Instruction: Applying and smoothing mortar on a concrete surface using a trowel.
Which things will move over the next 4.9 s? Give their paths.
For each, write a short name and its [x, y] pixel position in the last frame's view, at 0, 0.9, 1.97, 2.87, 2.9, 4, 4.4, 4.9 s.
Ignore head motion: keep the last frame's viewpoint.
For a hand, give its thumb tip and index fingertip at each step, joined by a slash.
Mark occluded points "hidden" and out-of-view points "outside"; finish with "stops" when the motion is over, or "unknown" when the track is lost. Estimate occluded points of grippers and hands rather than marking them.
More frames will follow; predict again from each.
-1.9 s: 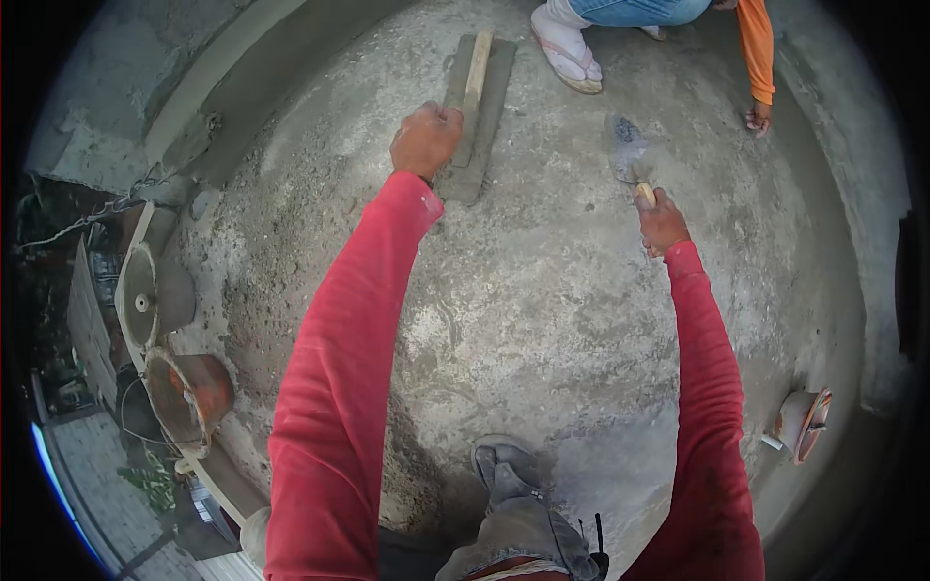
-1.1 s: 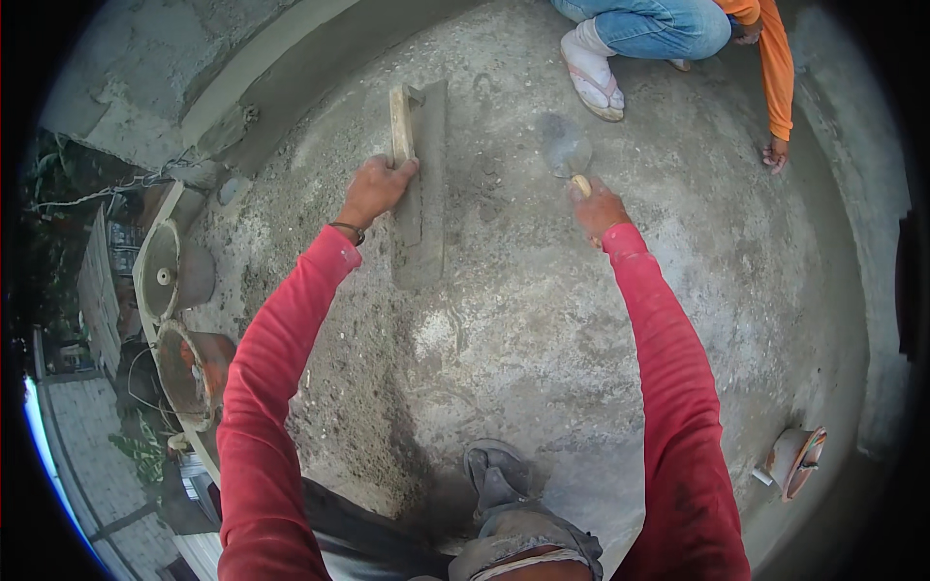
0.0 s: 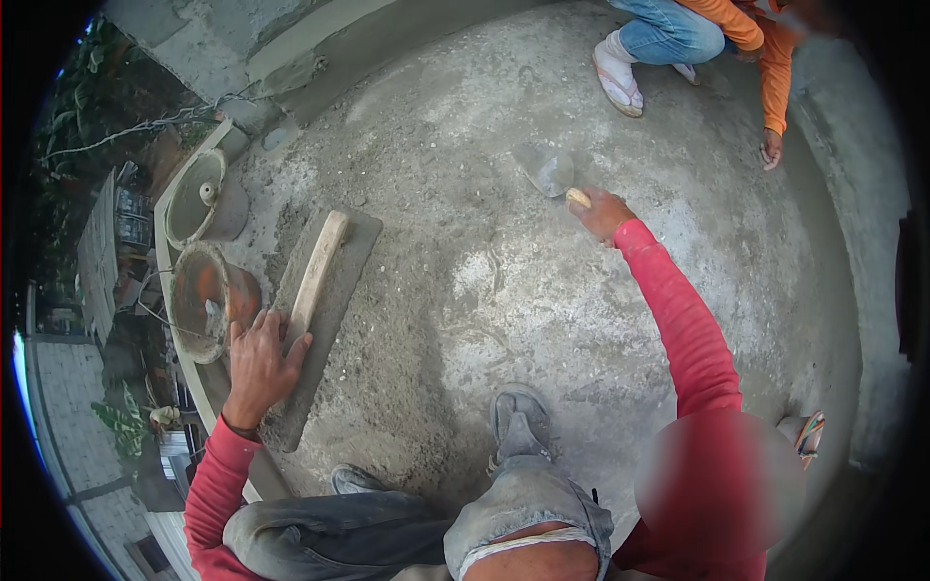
rectangular plastering float with wooden handle: [315, 320] [308, 318] [290, 310] [641, 296] [647, 302] [530, 294] stops
steel trowel with wooden handle: [552, 177] [537, 231] [487, 203] [451, 267] [477, 253] [422, 71] [341, 146] [344, 128]
left hand: [305, 340]/[285, 325] [295, 321]/[276, 307] [273, 310]/[254, 303] [660, 296]/[656, 280] [668, 295]/[664, 276] [244, 557]/[241, 543] outside outside
right hand: [577, 199]/[589, 196] [571, 250]/[584, 251] [497, 218]/[510, 221] [468, 328]/[471, 317] [491, 314]/[494, 302] [425, 80]/[426, 84] [370, 138]/[376, 136] [357, 131]/[371, 144]

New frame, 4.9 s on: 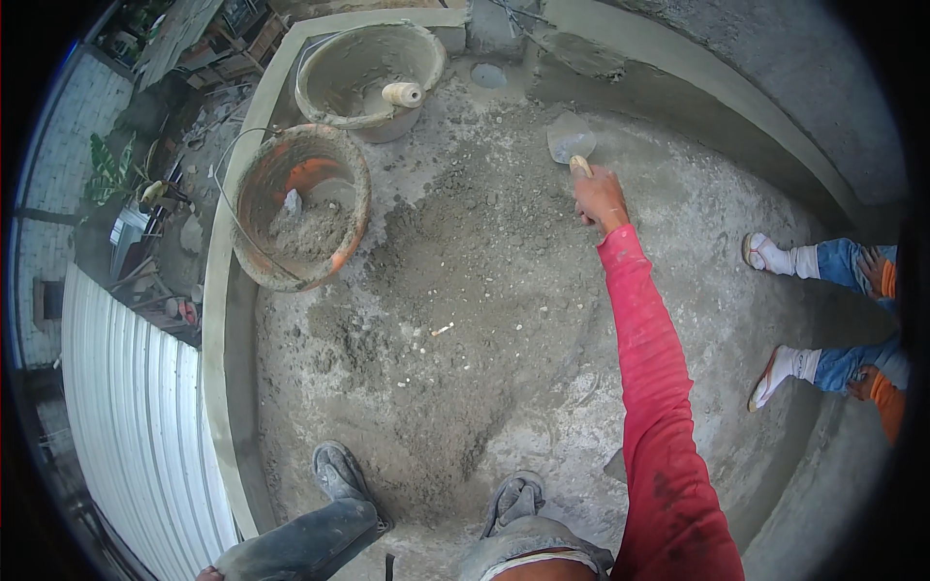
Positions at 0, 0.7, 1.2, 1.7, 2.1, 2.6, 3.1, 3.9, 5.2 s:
steel trowel with wooden handle: [573, 147] [597, 144] [542, 147] [537, 117] [517, 179] [609, 172] [672, 219] [601, 314] [568, 379]
left hand: outside outside outside outside outside [253, 580]/[250, 552] [381, 545]/[365, 506] [366, 507]/[391, 480] [377, 565]/[405, 548]
right hand: [583, 165]/[581, 185] [587, 162]/[578, 184] [556, 168]/[555, 183] [557, 168]/[565, 146] [567, 221]/[565, 189] [615, 237]/[620, 208] [662, 277]/[674, 253] [610, 377]/[628, 352] [572, 401]/[566, 386]

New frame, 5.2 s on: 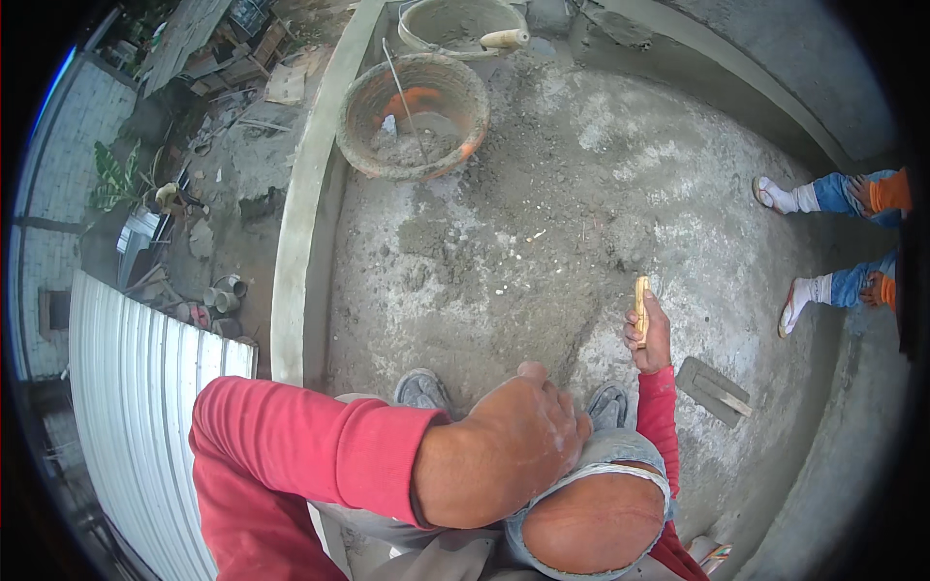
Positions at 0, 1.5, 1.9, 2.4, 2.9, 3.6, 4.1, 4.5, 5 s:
steel trowel with wooden handle: [638, 273] [593, 309] [598, 219] [627, 185] [627, 233] [625, 230] [584, 266] [572, 223] [629, 136]
left hand: [536, 449]/[563, 418] [541, 450]/[552, 406] [519, 476]/[542, 439] [530, 405]/[547, 356] [532, 228]/[504, 203] [563, 229]/[545, 202] [563, 224]/[545, 198] [527, 155]/[504, 133] [528, 228]/[519, 193]
right hand: [647, 289]/[636, 283] [602, 305]/[590, 315] [610, 222]/[598, 231] [639, 219]/[652, 217] [634, 249]/[641, 249] [632, 252]/[634, 261] [590, 292]/[600, 292] [586, 261]/[586, 267] [636, 183]/[651, 177]

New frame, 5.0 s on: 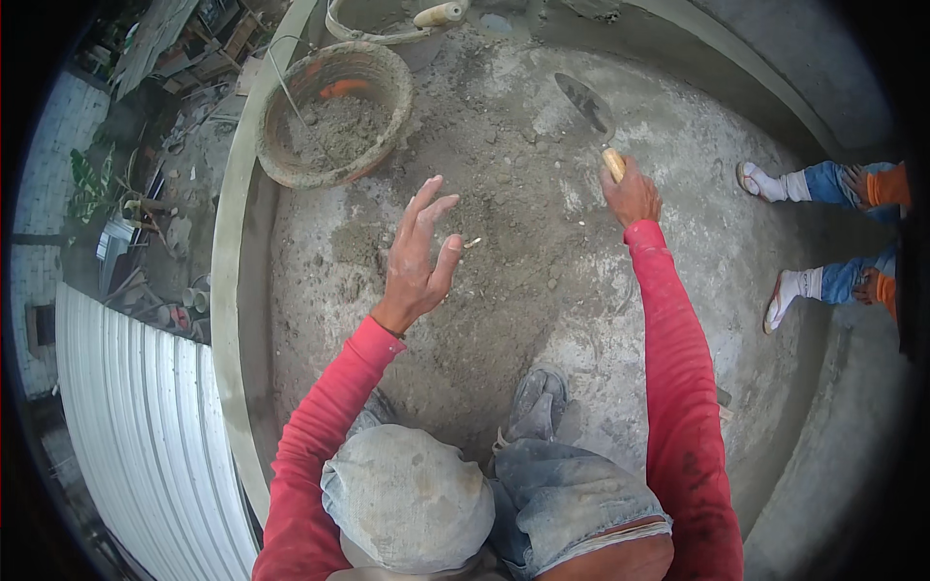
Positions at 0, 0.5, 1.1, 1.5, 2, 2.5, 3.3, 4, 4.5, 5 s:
steel trowel with wooden handle: [594, 119] [536, 249] [634, 235] [592, 214] [613, 182] [589, 264] [647, 269] [681, 278] [690, 307] [627, 324]
left hand: [460, 235]/[450, 194] [469, 232]/[445, 201] [480, 233]/[457, 201] [475, 232]/[452, 201] [486, 236]/[464, 204] unknown
right hand: [603, 172]/[621, 165] [569, 291]/[585, 275] [630, 270]/[624, 293] [592, 256]/[591, 275] [611, 214]/[609, 232] [599, 296]/[596, 313] [635, 297]/[625, 316] [673, 310]/[660, 328] [668, 327]/[652, 340] [611, 357]/[597, 371]

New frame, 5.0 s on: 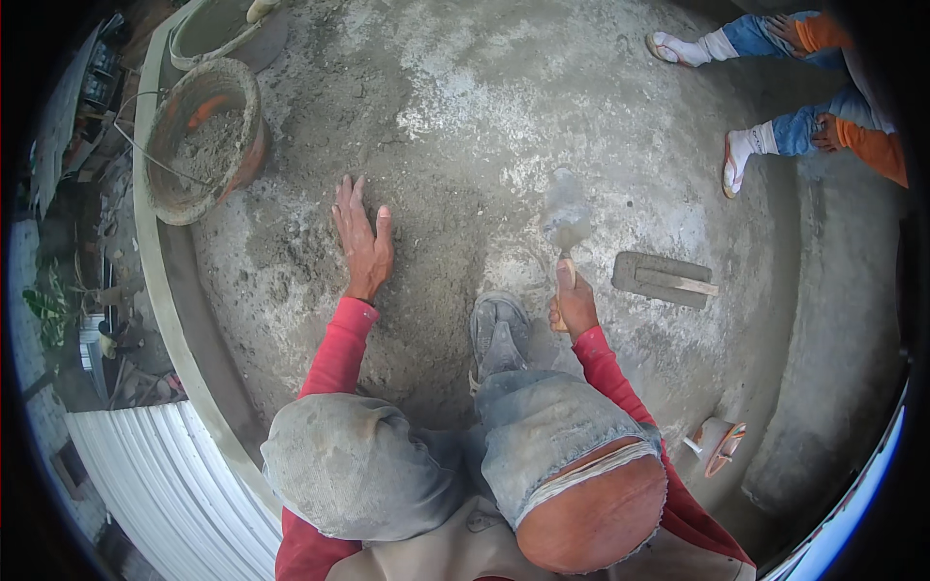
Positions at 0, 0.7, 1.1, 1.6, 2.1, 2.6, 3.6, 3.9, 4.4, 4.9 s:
steel trowel with wooden handle: [565, 225] [483, 223] [429, 224] [296, 163] [408, 36] [444, 57] [464, 93] [404, 124] [452, 48] [536, 51]
left hand: [383, 207]/[357, 179] [394, 202]/[372, 177] [386, 198]/[370, 173] [197, 128]/[199, 109] [331, 214]/[306, 193] [328, 199]/[297, 184] unknown
right hand: [559, 263]/[552, 281] [492, 268]/[490, 283] [431, 259]/[434, 274] [310, 199]/[333, 213] [427, 69]/[451, 60] [470, 101]/[489, 95] [493, 145]/[507, 142] [440, 138]/[461, 161] [456, 70]/[468, 96] [542, 66]/[545, 95]

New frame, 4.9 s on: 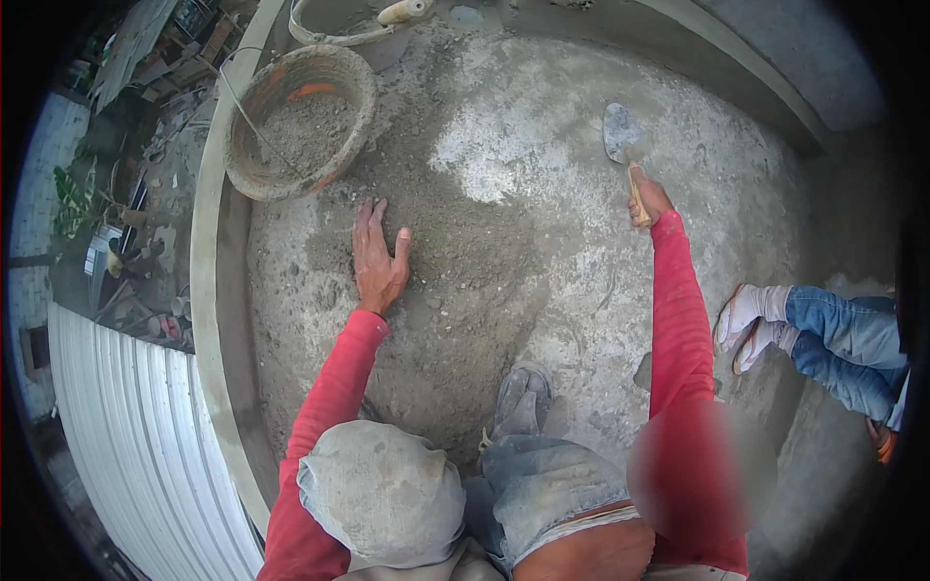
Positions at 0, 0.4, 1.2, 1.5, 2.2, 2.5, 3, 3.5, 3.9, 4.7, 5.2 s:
steel trowel with wooden handle: [623, 145] [625, 155] [536, 259] [598, 260] [448, 282] [393, 180] [490, 152] [495, 221] [525, 205] [582, 248] [489, 322]
left hand: [406, 229]/[382, 201] [399, 232]/[375, 203] [392, 233]/[369, 205] [398, 227]/[377, 201] [387, 224]/[385, 198] [295, 125]/[306, 106] [376, 245]/[362, 215] [379, 245]/[355, 222] [402, 242]/[383, 215] [396, 259]/[376, 232] [402, 261]/[388, 235]
right hand: [626, 162]/[619, 188] [622, 184]/[618, 207] [546, 296]/[546, 318] [586, 293]/[575, 319] [461, 308]/[463, 331] [400, 225]/[411, 245] [501, 204]/[524, 194] [518, 252]/[517, 276] [528, 246]/[524, 270] [564, 294]/[555, 317] [501, 350]/[493, 371]

